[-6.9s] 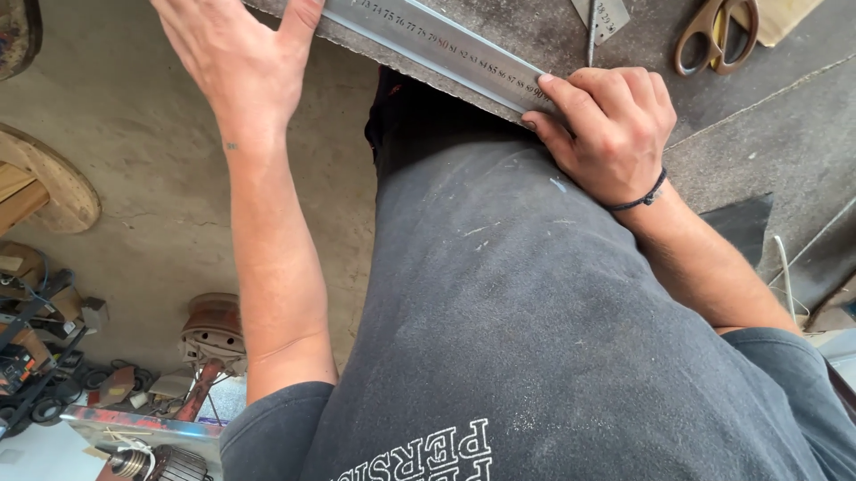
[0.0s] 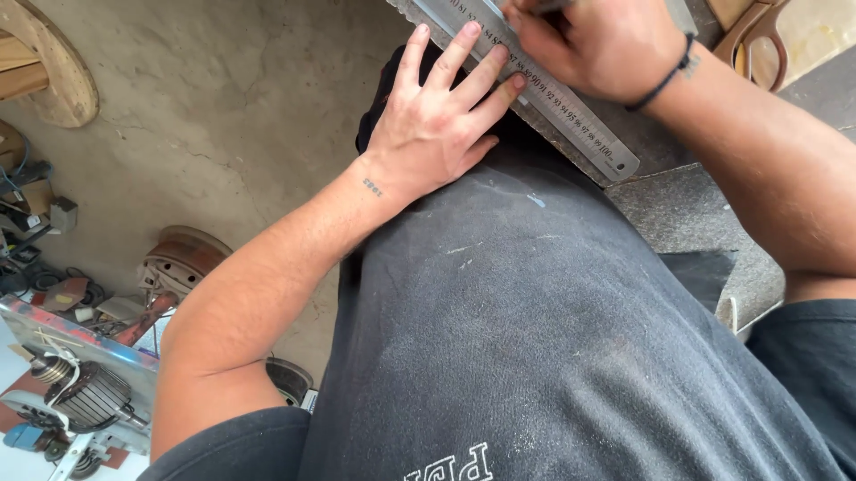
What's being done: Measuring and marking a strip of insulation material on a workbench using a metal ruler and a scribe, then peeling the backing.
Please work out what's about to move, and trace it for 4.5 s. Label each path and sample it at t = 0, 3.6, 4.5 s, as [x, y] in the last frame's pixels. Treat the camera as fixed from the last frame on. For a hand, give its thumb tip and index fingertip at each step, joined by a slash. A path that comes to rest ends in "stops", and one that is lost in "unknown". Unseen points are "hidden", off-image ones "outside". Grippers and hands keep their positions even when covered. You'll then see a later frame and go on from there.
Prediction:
long metal ruler: [535, 83] [523, 84] [508, 74]
pale blue insulation strip: [492, 16] outside [468, 4]
thin metal scribe: [551, 5] hidden [682, 37]
left hand: [497, 130]/[520, 81] [494, 114]/[519, 77] [481, 101]/[511, 89]

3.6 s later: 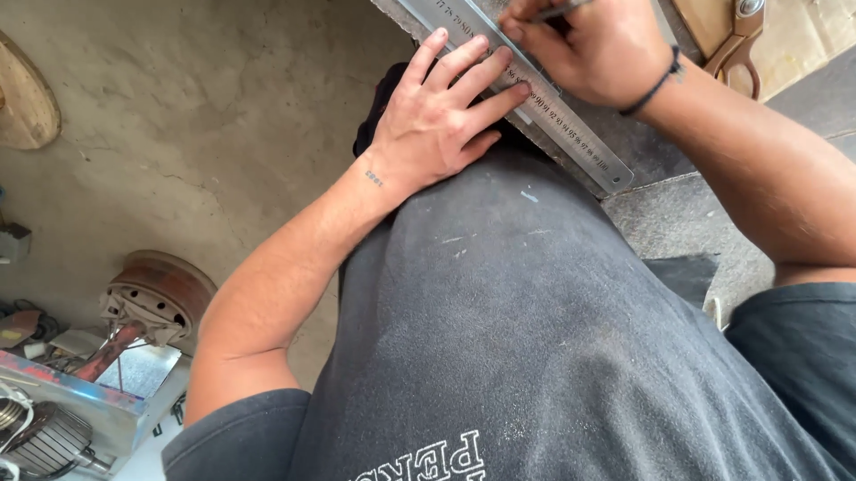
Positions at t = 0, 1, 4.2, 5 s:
long metal ruler: [528, 96] [519, 86] outside outside
pale blue insulation strip: [479, 16] [482, 20] [386, 54] [410, 76]
thin metal scribe: hidden [680, 52] [725, 20] [720, 12]
left hand: [499, 125]/[527, 89] [493, 111]/[521, 100] [372, 40]/[348, 21] [383, 57]/[328, 8]

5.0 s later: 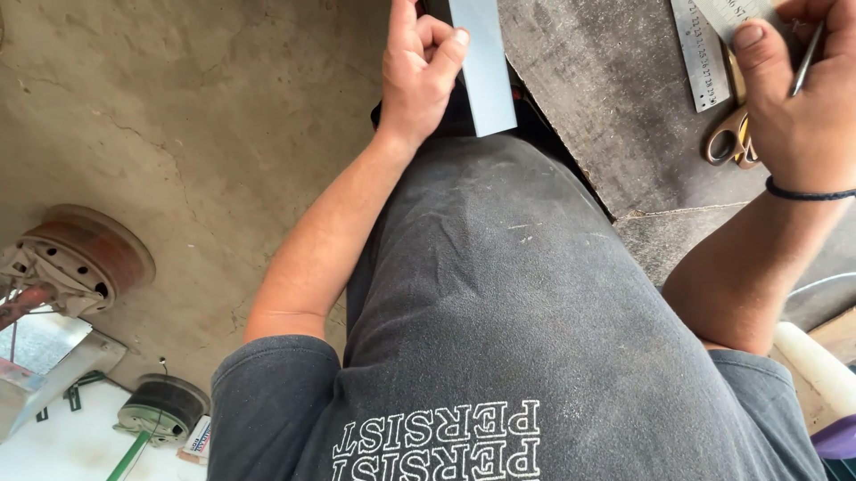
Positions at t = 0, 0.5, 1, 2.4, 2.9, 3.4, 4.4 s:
long metal ruler: [733, 16] [649, 12] [565, 15] [555, 28] [556, 19] outside outside
pale blue insulation strip: [484, 60] [528, 37] [547, 34] [533, 27] [533, 20] outside outside
thin metal scribe: [808, 56] [733, 52] [654, 87] [642, 94] [636, 81] outside outside
left hand: [462, 35]/outside [519, 19]/outside [556, 9]/outside unknown
right hand: [753, 23]/[783, 15] [693, 47]/[700, 39] [596, 98]/[628, 74] [577, 107]/[614, 80] [573, 99]/[610, 53] [500, 43]/outside outside

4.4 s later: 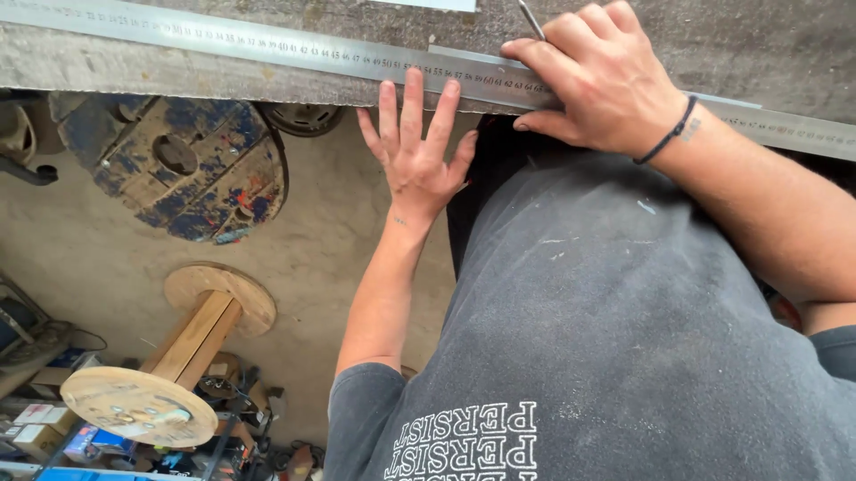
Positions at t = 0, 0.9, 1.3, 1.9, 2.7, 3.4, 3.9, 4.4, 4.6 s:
long metal ruler: [388, 64] [457, 55] [460, 42] [439, 59] [463, 45] [461, 53] [442, 62] [441, 63] [523, 62]
pale blue insulation strip: [588, 80] [661, 46] [650, 46] [640, 52] [651, 44] [649, 47] stops
thin metal scribe: [534, 23] outside outside outside outside outside outside outside outside
left hand: [476, 130]/[453, 87] [516, 120]/[518, 75] [519, 120]/[503, 73] [476, 120]/[506, 79] [479, 114]/[498, 78] [486, 118]/[502, 80] [472, 118]/[504, 82] stops
right hand: [509, 125]/[513, 47] [806, 78]/[829, 35] [802, 77]/[828, 33] [791, 85]/[811, 41] [825, 63]/[831, 33] [816, 64]/[822, 37] [795, 79]/[815, 45] [796, 79]/[815, 42] [799, 81]/[819, 35]

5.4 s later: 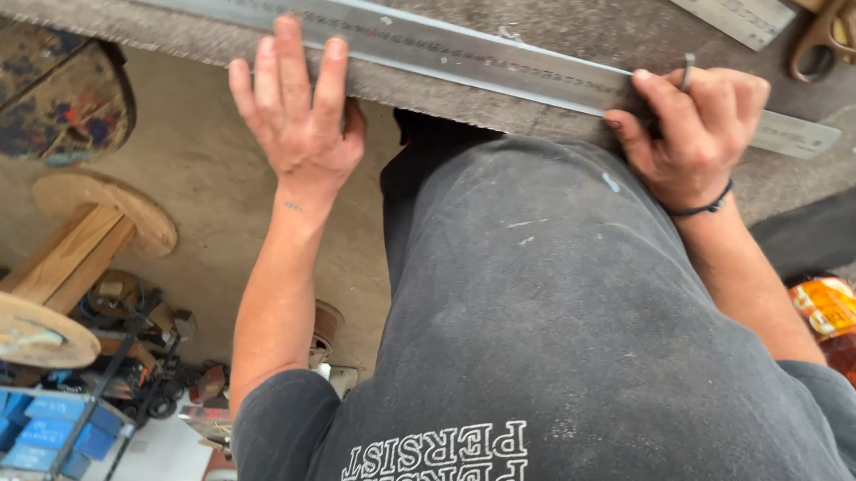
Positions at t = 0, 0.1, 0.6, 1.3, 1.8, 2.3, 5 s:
long metal ruler: [361, 32] outside outside outside outside [234, 12] hidden
pale blue insulation strip: [481, 44] [492, 42] [495, 46] [493, 43] [496, 45] [504, 57] hidden
left hand: [321, 84]/[331, 40] [322, 89]/[334, 37] [320, 88]/[336, 41] [353, 93]/[338, 35] [404, 108]/[424, 54] [390, 114]/[424, 65] unknown

